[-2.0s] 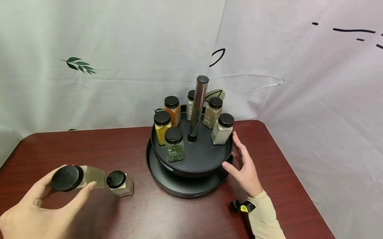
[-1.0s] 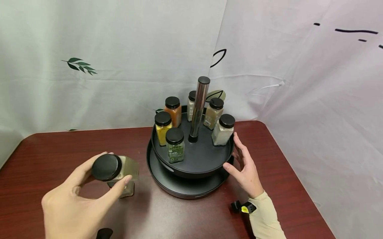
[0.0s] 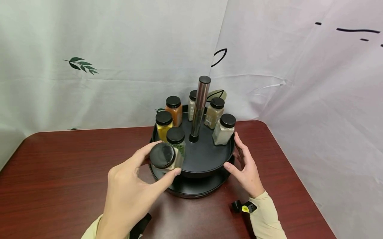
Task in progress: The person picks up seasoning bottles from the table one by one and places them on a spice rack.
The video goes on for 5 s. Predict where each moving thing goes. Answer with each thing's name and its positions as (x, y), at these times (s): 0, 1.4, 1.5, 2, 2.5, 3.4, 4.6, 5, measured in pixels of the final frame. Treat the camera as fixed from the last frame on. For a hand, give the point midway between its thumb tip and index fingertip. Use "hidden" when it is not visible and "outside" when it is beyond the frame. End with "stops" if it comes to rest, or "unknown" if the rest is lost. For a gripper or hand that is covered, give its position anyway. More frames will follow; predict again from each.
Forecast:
beige spice jar with black lid: (167, 157) (194, 157) (194, 156) (192, 154) (192, 154) (183, 153) stops
left hand: (168, 159) (198, 155) (198, 155) (195, 153) (194, 153) (150, 158) (109, 176) (112, 177)

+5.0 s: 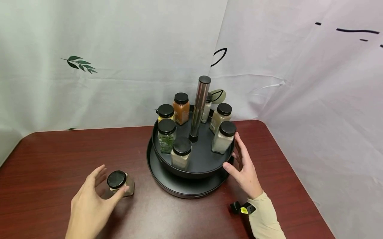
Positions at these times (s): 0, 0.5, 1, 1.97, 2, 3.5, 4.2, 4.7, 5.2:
beige spice jar with black lid: (121, 183) (121, 183) (121, 183) (121, 183) (121, 183) (142, 185) (164, 184) (177, 181) (193, 170)
left hand: (111, 177) (115, 182) (117, 183) (118, 182) (118, 182) (141, 185) (165, 185) (179, 182) (196, 170)

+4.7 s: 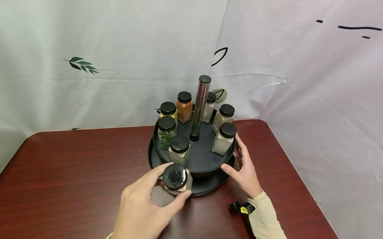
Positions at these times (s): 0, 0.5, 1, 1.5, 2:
beige spice jar with black lid: (177, 180) (193, 169) (204, 157) (208, 152) hidden
left hand: (179, 181) (196, 169) (205, 155) (209, 150) unknown

